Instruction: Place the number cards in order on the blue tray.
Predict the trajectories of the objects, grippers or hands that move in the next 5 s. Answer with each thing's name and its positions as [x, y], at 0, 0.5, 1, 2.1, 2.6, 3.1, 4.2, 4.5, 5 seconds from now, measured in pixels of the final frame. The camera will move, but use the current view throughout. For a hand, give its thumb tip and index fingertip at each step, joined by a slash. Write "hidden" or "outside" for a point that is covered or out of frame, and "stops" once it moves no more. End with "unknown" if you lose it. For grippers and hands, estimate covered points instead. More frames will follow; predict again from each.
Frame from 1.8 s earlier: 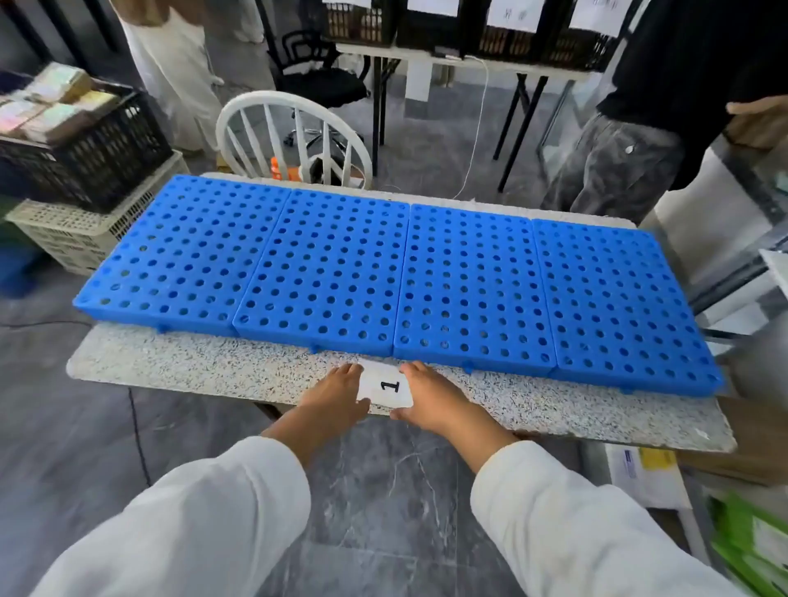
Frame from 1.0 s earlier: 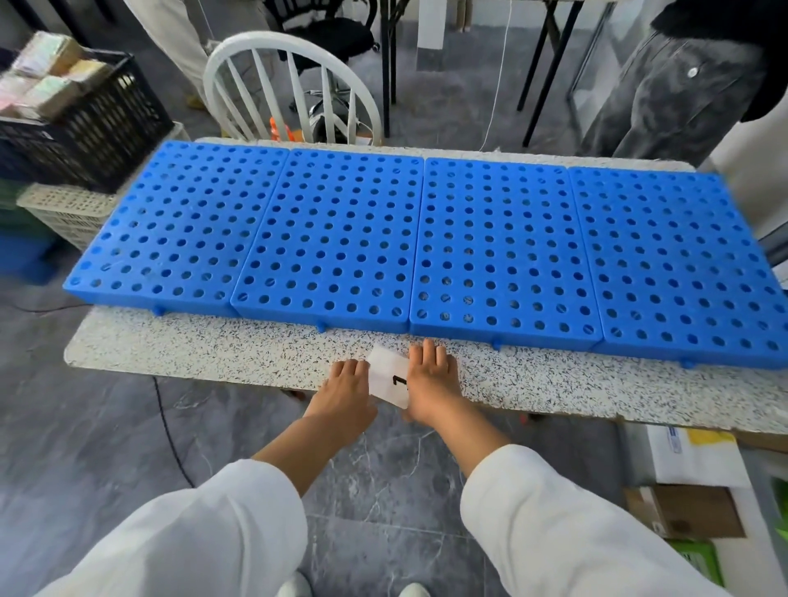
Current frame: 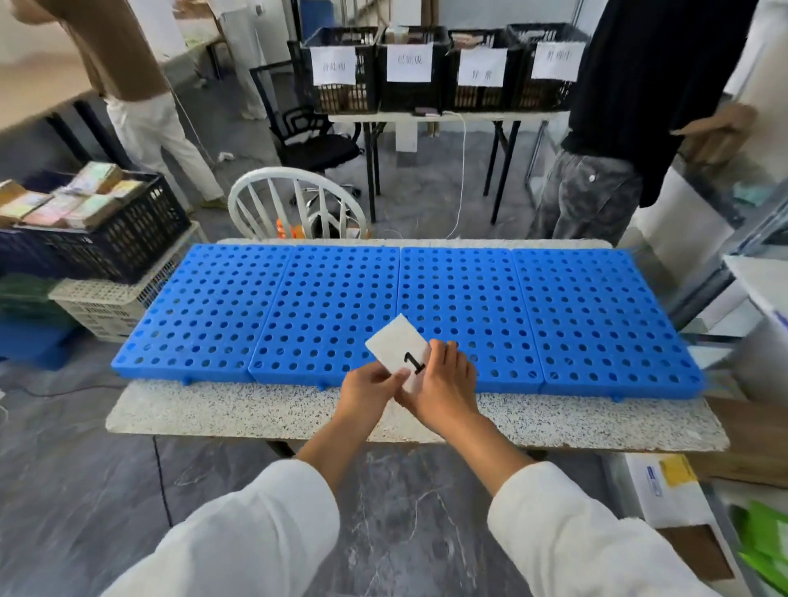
white number card 1: [405, 353] [440, 323] [417, 314] [234, 320] [200, 326] [210, 337] [202, 346] stops
white number card 3: hidden hidden hidden [280, 305] [219, 282] [221, 309] [218, 270] [227, 256] [303, 249]
left hand: [409, 371]/[406, 382] [421, 319]/[408, 325] [393, 315]/[385, 335] [198, 316]/[202, 326] [165, 315]/[170, 322] [179, 326]/[182, 335] [204, 254]/[223, 281] [224, 249]/[221, 270] [298, 243]/[286, 266]
right hand: [394, 377]/[428, 350] [467, 336]/[468, 344] [443, 330]/[452, 348] [298, 305]/[299, 306] [232, 281]/[236, 287] [225, 305]/[231, 312] [227, 267]/[230, 275] [233, 255]/[244, 264] [334, 248]/[331, 262]

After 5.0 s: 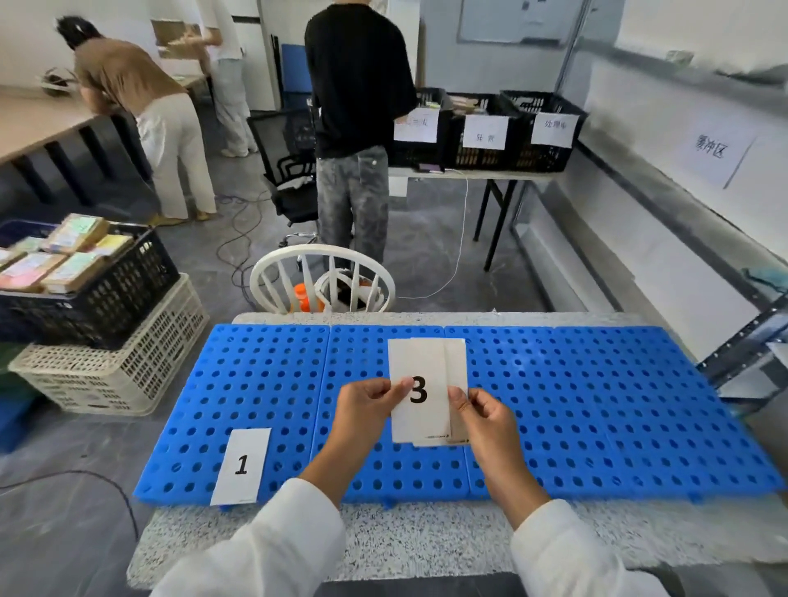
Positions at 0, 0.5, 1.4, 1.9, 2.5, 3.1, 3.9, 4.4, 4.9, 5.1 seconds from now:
white number card 3: [419, 390] [562, 385] [561, 452] stops
white number card 4: hidden [638, 374] [690, 424] [696, 418] [773, 435] [731, 461] [707, 459] [693, 458] stops
white number card 2: hidden hidden hidden hidden outside outside [785, 431] [544, 410] [401, 439] [382, 447]
left hand: [409, 379]/[400, 410] [562, 376]/[561, 400] [559, 444]/[553, 456] [627, 401]/[627, 416] [753, 422]/[741, 432] [713, 448]/[706, 462] [663, 420]/[658, 412] [502, 367]/[484, 337] [386, 399]/[367, 366] [354, 396]/[335, 365]
right hand: [452, 387]/[445, 400] [650, 372]/[639, 383] [705, 421]/[692, 429] [707, 412]/[701, 427] outside outside [784, 441]/[776, 441] [550, 407]/[552, 419] [416, 439]/[417, 441] [397, 449]/[402, 449]

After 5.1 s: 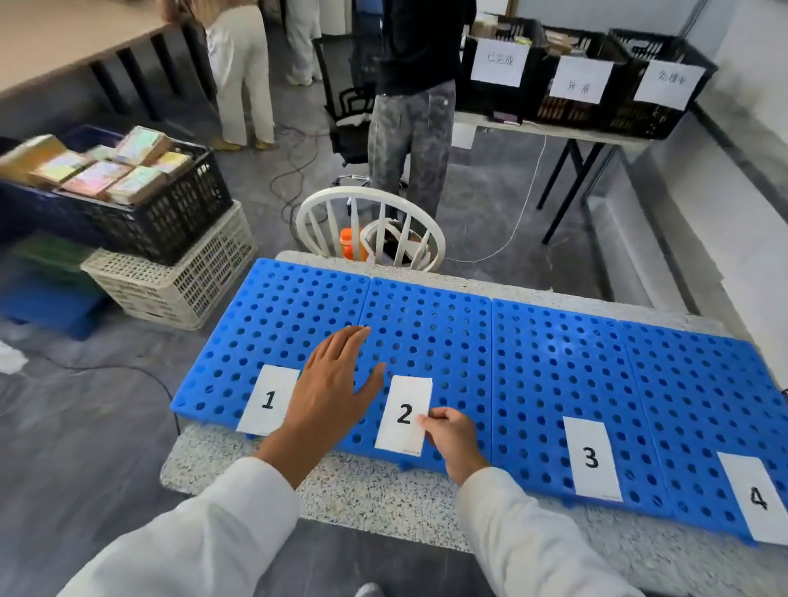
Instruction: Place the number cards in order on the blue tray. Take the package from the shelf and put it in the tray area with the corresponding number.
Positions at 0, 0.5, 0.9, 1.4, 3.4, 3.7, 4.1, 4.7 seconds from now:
white number card 2: [404, 415] [395, 434] stops
left hand: [383, 362]/[368, 324] [383, 335]/[373, 301] [583, 275]/[558, 220] outside outside outside outside outside
right hand: [419, 419]/[423, 420] [432, 358]/[430, 361] [626, 291]/[633, 250] outside outside outside outside outside

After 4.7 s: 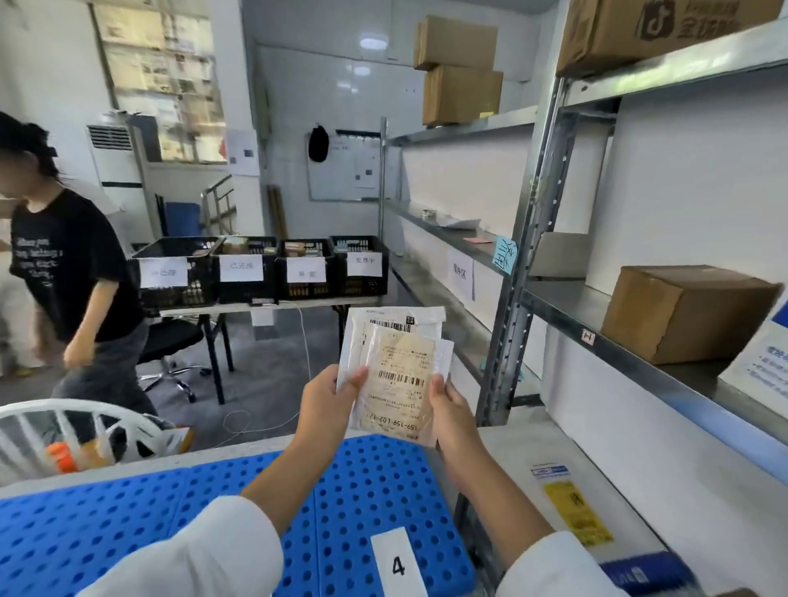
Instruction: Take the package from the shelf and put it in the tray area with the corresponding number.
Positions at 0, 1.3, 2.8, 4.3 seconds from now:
white mailers with yellowish label: [394, 377] outside outside hidden
left hand: [362, 364]/[364, 383] outside outside outside/[35, 476]
right hand: [433, 376]/[415, 375] outside outside outside

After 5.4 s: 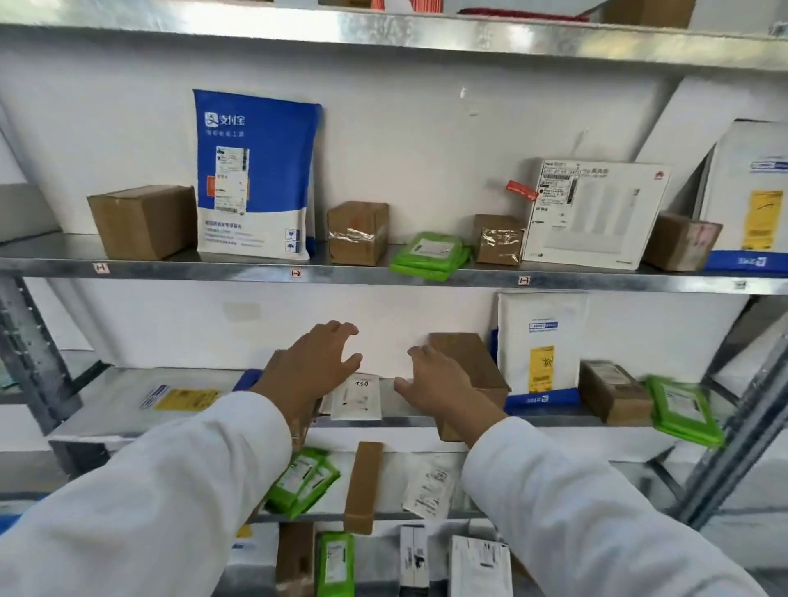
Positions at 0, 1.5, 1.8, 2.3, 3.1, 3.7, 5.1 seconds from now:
white mailer marked 032: [355, 398] [359, 403] [370, 406] [369, 374] [291, 458] outside hidden
left hand: [360, 353]/[357, 329] [354, 389]/[326, 385] [351, 399]/[346, 397] [344, 364]/[343, 360] [248, 475]/[248, 471] unknown
right hand: [395, 375]/[412, 354] [369, 394]/[377, 389] [388, 390]/[391, 389] [389, 359]/[388, 359] [318, 430]/[316, 421] outside unknown

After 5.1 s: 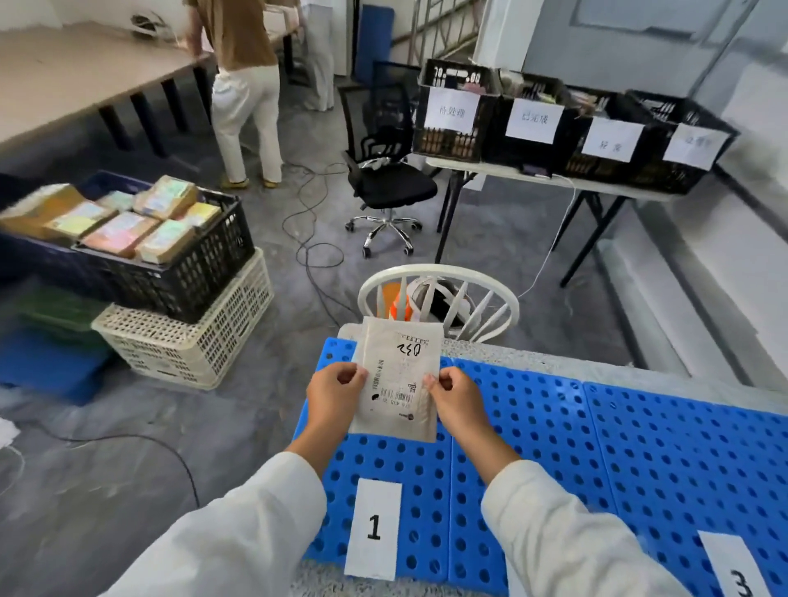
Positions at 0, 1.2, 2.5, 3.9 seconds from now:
white mailer marked 032: [396, 379] [371, 371] hidden hidden
left hand: [362, 368]/[368, 373] [356, 345]/[348, 325] unknown
right hand: [427, 373]/[431, 385] [405, 362]/[421, 345] unknown

